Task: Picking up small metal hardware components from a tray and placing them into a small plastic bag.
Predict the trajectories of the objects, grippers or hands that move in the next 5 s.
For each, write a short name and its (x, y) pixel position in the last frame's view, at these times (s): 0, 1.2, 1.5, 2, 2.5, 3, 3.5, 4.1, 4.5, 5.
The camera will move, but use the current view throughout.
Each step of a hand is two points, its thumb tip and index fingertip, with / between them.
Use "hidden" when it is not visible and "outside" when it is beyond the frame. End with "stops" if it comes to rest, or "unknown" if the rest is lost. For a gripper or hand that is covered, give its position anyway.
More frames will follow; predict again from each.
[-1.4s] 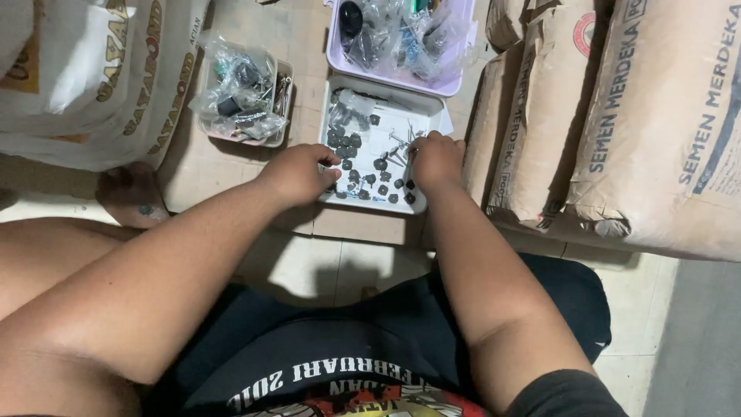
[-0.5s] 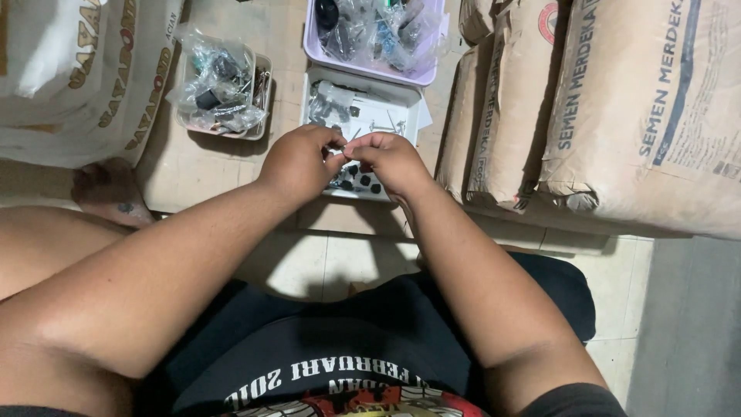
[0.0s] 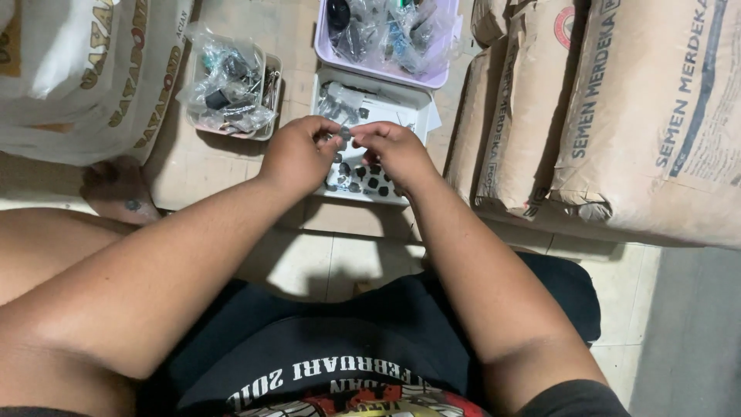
silver roofing nail: (343, 137) (329, 146) (349, 142) (370, 119) (376, 124) (371, 123) (366, 131) (364, 139) (371, 132) (380, 141)
black rubber washer: hidden (378, 166) (381, 144) (394, 116) (392, 116) (387, 118) (373, 129) (364, 139) (363, 130) (382, 134)
left hand: (334, 144)/(336, 134) (324, 155)/(330, 143) (330, 149)/(334, 137) (350, 131)/(352, 116) (356, 137)/(359, 119) (354, 137)/(357, 120) (359, 144)/(359, 116) (355, 151)/(359, 123) (358, 139)/(361, 119) (338, 146)/(340, 136)
right hand: (360, 139)/(354, 134) (384, 166)/(383, 162) (391, 146)/(390, 146) (408, 124)/(404, 120) (400, 130)/(400, 123) (399, 131)/(397, 124) (378, 138)/(378, 131) (374, 146)/(370, 143) (385, 137)/(376, 125) (404, 146)/(401, 148)

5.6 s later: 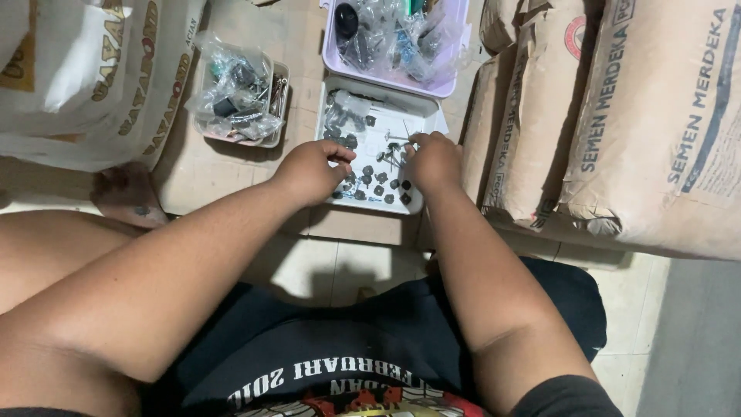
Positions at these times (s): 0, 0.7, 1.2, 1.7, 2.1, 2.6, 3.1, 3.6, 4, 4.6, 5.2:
silver roofing nail: hidden hidden (387, 147) (350, 143) (325, 136) (326, 144) (337, 136) (375, 151) (396, 164) (413, 163) (414, 162)
black rubber washer: hidden hidden hidden hidden hidden hidden (375, 130) (408, 131) (470, 165) (432, 155) (431, 157)
left hand: (343, 170)/(351, 162) (341, 169)/(345, 161) (343, 161)/(347, 150) (344, 150)/(342, 137) (326, 141)/(323, 129) (324, 148)/(328, 137) (333, 146)/(337, 133) (371, 160)/(376, 147) (387, 183)/(393, 171) (395, 183)/(402, 170) (395, 183)/(401, 170)
right hand: (411, 147)/(414, 142) (413, 146)/(406, 144) (397, 133)/(400, 133) (355, 148)/(361, 144) (375, 151)/(374, 144) (369, 146)/(372, 142) (382, 132)/(379, 136) (423, 128)/(411, 129) (480, 168)/(462, 173) (450, 161)/(446, 160) (443, 167)/(439, 166)

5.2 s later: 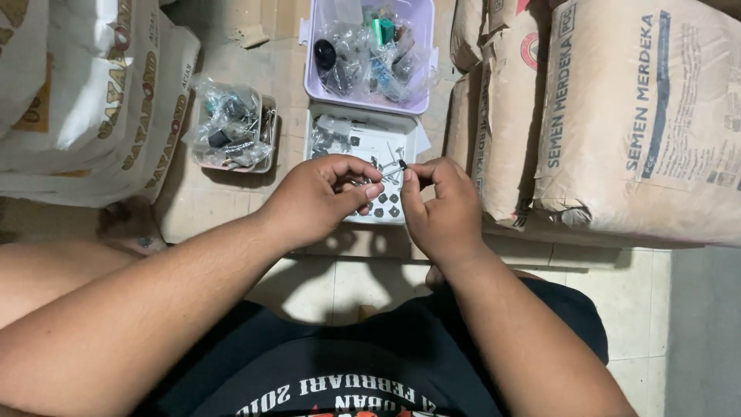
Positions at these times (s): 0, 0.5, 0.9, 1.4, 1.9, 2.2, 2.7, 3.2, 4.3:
silver roofing nail: (390, 173) (379, 183) (371, 191) (375, 181) (373, 180) (373, 180) (373, 180) (373, 180) hidden
black rubber washer: (403, 166) (383, 181) (370, 190) (363, 176) (367, 177) (367, 177) (367, 177) (367, 177) hidden
left hand: (368, 192)/(374, 180) (371, 196)/(379, 163) (367, 204)/(372, 184) (359, 193)/(363, 173) (331, 179)/(332, 171) (329, 188)/(332, 180) (324, 191)/(327, 186) (328, 198)/(330, 192) (332, 203)/(334, 198)
right hand: (412, 173)/(409, 172) (389, 184)/(389, 187) (381, 190)/(381, 194) (398, 172)/(393, 164) (406, 166)/(402, 164) (401, 176)/(402, 173) (389, 208)/(387, 203) (385, 209)/(383, 204) (397, 188)/(391, 185)

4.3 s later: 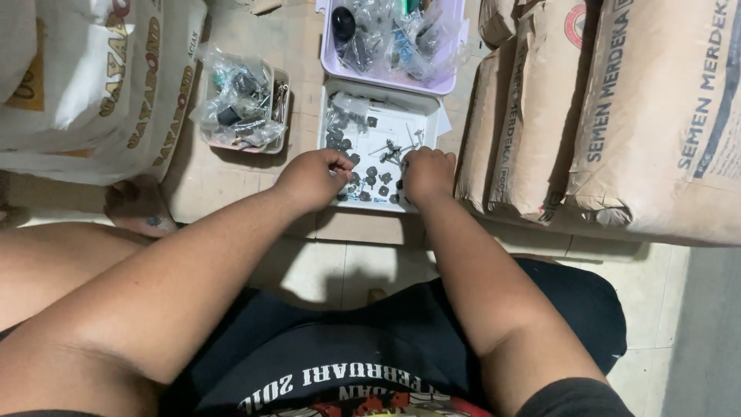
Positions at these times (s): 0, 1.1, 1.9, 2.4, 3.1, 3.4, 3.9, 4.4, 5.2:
silver roofing nail: hidden (378, 158) (356, 161) (368, 148) (379, 149) (382, 149) (378, 149) (373, 151) (365, 161)
black rubber washer: hidden hidden (390, 177) (387, 149) (393, 145) (395, 146) (389, 147) (382, 151) (364, 161)
left hand: (345, 179)/(348, 173) (347, 165)/(349, 154) (341, 163)/(343, 152) (350, 151)/(349, 140) (361, 152)/(361, 140) (359, 149)/(360, 138) (358, 149)/(359, 139) (356, 149)/(357, 141) (355, 157)/(364, 152)
right hand: (412, 165)/(406, 161) (399, 165)/(392, 158) (389, 184)/(390, 176) (392, 158)/(392, 150) (395, 150)/(399, 136) (399, 149)/(400, 134) (396, 153)/(398, 138) (387, 156)/(389, 143) (369, 165)/(366, 152)

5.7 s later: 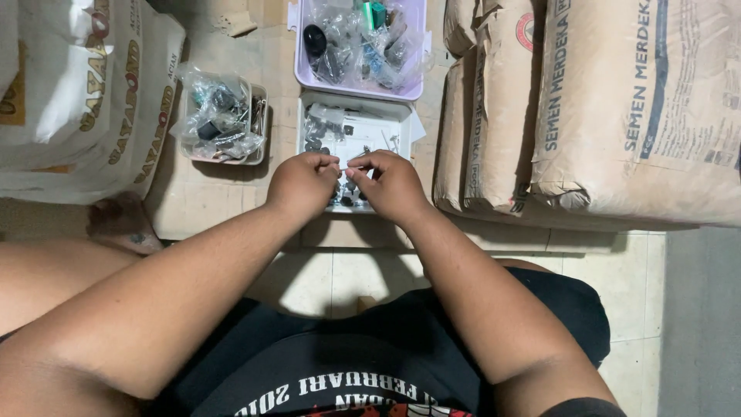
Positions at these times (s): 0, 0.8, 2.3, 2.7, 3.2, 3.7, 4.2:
silver roofing nail: hidden hidden hidden (396, 175) (373, 179) (353, 185) (336, 187)
left hand: (331, 172)/(333, 166) (327, 180)/(330, 177) (327, 184)/(329, 182) (327, 185)/(328, 184) (335, 190)/(338, 177) stops
right hand: (354, 174)/(351, 164) (398, 170)/(401, 164) (399, 172)/(402, 163) (399, 177)/(400, 175) (383, 175)/(381, 176) (366, 190)/(365, 186) (399, 195)/(390, 190)

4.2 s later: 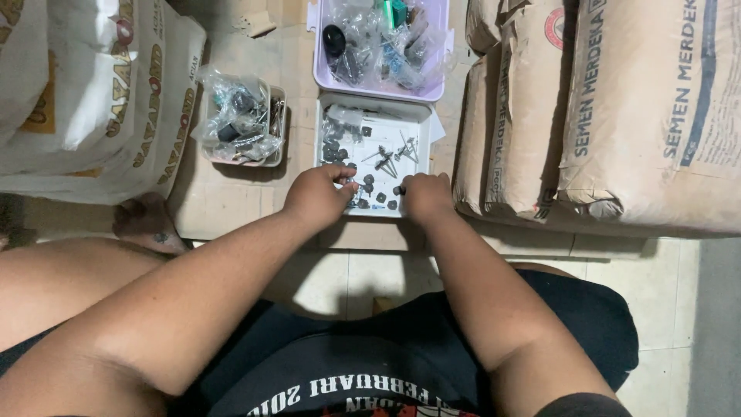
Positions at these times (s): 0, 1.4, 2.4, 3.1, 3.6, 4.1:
silver roofing nail: (351, 184) (383, 155) (377, 164) (370, 174) (363, 180) (379, 170)
black rubber washer: (401, 190) (400, 156) (375, 164) (367, 174) (361, 177) (386, 170)
left hand: (350, 189)/(350, 176) (361, 163)/(363, 149) (360, 169)/(368, 158) (358, 173)/(366, 166) (356, 178)/(359, 171) (357, 176)/(362, 164)
right hand: (415, 193)/(406, 187) (404, 159)/(404, 147) (384, 168)/(374, 151) (377, 181)/(375, 170) (373, 184)/(373, 180) (390, 175)/(386, 172)

